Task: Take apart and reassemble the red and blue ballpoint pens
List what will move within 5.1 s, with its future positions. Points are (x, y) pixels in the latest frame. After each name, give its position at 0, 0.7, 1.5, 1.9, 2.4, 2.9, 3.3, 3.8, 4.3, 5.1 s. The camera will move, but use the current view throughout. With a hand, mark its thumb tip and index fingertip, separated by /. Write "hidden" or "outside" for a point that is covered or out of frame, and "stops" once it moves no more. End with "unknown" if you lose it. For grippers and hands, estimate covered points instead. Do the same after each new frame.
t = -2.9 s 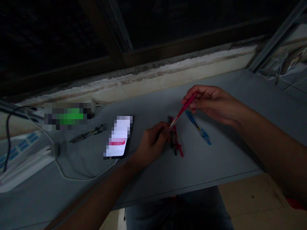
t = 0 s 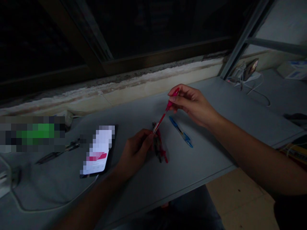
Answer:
red ballpoint pen: (161, 119) (157, 129) (154, 128) (155, 129) (167, 141) (167, 138) (165, 137) (166, 136) (166, 136) (166, 133)
left hand: (153, 134)/(156, 141) (153, 135)/(156, 136) (148, 131)/(153, 133) (149, 135)/(153, 133) (174, 170)/(174, 159) (176, 166)/(174, 165) (175, 166)/(173, 163) (174, 164)/(174, 162) (175, 166)/(177, 160) (170, 160)/(174, 159)
right hand: (167, 100)/(171, 97) (159, 116)/(173, 122) (163, 117)/(167, 117) (162, 117)/(174, 126) (159, 116)/(172, 125) (156, 128)/(165, 133) (156, 135)/(167, 138) (157, 133)/(170, 136) (157, 135)/(171, 137) (157, 132)/(170, 136)

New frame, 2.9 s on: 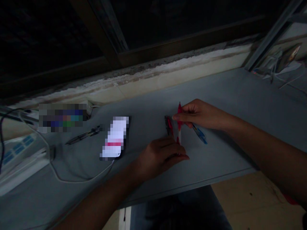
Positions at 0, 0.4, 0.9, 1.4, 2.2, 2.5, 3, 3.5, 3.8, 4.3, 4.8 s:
red ballpoint pen: (180, 132) (178, 130) (179, 130) (180, 130) (180, 126) (180, 128) (180, 127) (178, 128) (186, 129) (191, 134) (189, 134)
red ballpoint pen: (172, 134) (172, 134) (172, 134) (172, 134) (172, 134) (172, 134) (172, 134) (172, 134) (172, 134) (173, 128) (166, 131)
left hand: (188, 160)/(186, 158) (187, 160)/(185, 156) (186, 158)/(186, 155) (188, 159)/(190, 154) (183, 154)/(187, 153) (183, 154)/(187, 154) (182, 153)/(186, 154) (183, 153)/(187, 152) (179, 145)/(180, 140) (177, 141)/(169, 142) (168, 138)/(164, 142)
right hand: (170, 120)/(178, 127) (170, 127)/(179, 131) (171, 126)/(183, 130) (171, 128)/(184, 131) (171, 125)/(183, 129) (170, 124)/(182, 130) (169, 125)/(182, 130) (169, 124)/(180, 130) (175, 123)/(189, 128) (176, 127)/(188, 129) (168, 126)/(182, 130)

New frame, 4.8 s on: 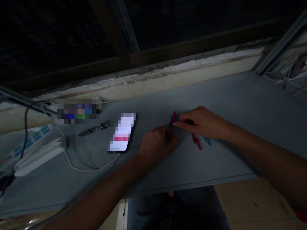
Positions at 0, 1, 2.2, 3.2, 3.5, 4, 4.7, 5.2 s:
red ballpoint pen: (171, 128) (192, 121) (187, 129) (185, 123) (178, 121) (178, 119) (181, 110) (180, 113)
left hand: (172, 136)/(168, 140) (183, 142)/(183, 135) (182, 140)/(182, 131) (176, 130)/(176, 144) (173, 126)/(174, 136) (172, 124)/(173, 132) (170, 123)/(171, 126) (169, 123)/(173, 128)
right hand: (173, 124)/(187, 129) (181, 106)/(200, 117) (184, 106)/(200, 129) (186, 127)/(194, 122) (187, 119)/(188, 113) (186, 110)/(189, 109) (196, 97)/(197, 86) (195, 100)/(197, 90)

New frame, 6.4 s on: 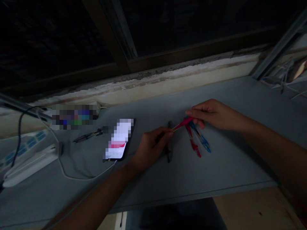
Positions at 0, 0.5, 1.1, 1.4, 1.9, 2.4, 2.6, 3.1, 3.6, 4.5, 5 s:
red ballpoint pen: (176, 128) (176, 129) (176, 129) (184, 134) (188, 142) (187, 137) (186, 136) (185, 138) (188, 138) (184, 138) (184, 138)
black ballpoint pen: (169, 142) (169, 142) (169, 142) (169, 142) (169, 142) (169, 142) (169, 142) (169, 142) (169, 142) (181, 134) (183, 135)
left hand: (171, 133)/(174, 135) (171, 136)/(173, 135) (171, 137)/(174, 138) (185, 160)/(188, 142) (192, 170)/(199, 163) (185, 164)/(197, 162) (184, 163)/(195, 161) (184, 163)/(193, 164) (181, 154)/(182, 147) (174, 143)/(176, 134) (177, 145)/(179, 147)
right hand: (184, 116)/(194, 124) (185, 116)/(206, 131) (184, 121)/(198, 127) (183, 112)/(198, 122) (177, 123)/(191, 129) (177, 120)/(187, 128) (177, 120)/(188, 127) (176, 121)/(187, 128) (177, 121)/(190, 129) (176, 130)/(188, 135) (179, 119)/(199, 135)

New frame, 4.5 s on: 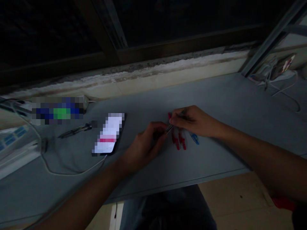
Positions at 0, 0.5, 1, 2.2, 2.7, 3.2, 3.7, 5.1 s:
black ballpoint pen: (170, 128) (173, 129) (167, 126) (171, 119) (172, 116) (168, 123) (167, 125) (175, 127)
left hand: (164, 137)/(166, 129) (167, 139)/(169, 140) (160, 130)/(161, 140) (164, 135)/(162, 141) (163, 134)/(163, 139) (163, 133)/(164, 136) (163, 132)/(163, 133) (173, 153)/(179, 137)
right hand: (165, 124)/(178, 129) (169, 114)/(187, 129) (172, 120)/(177, 119) (182, 110)/(181, 99) (184, 98)/(183, 89) (171, 111)/(182, 117) (173, 113)/(180, 119) (172, 110)/(186, 119)

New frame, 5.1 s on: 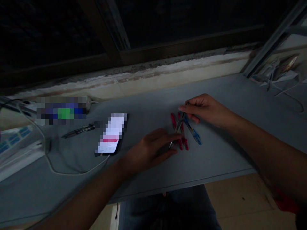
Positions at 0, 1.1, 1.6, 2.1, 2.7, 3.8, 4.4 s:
red ballpoint pen: (183, 134) (183, 134) (183, 134) (183, 134) (183, 134) (183, 134) (177, 130)
black ballpoint pen: (178, 127) (180, 129) (179, 129) (178, 131) (175, 131) (172, 130) (168, 126)
blue ballpoint pen: (192, 130) (192, 130) (192, 130) (192, 130) (192, 130) (192, 130) (182, 129)
left hand: (176, 153)/(181, 137) (178, 157)/(186, 151) (179, 157)/(184, 153) (178, 157)/(185, 155) (178, 160)/(185, 157) (171, 147)/(178, 143) (174, 150)/(177, 140)
right hand: (175, 110)/(189, 119) (171, 114)/(183, 125) (171, 117)/(183, 126) (170, 118)/(181, 128) (168, 125)/(182, 130) (180, 115)/(184, 117) (179, 128)/(176, 128)

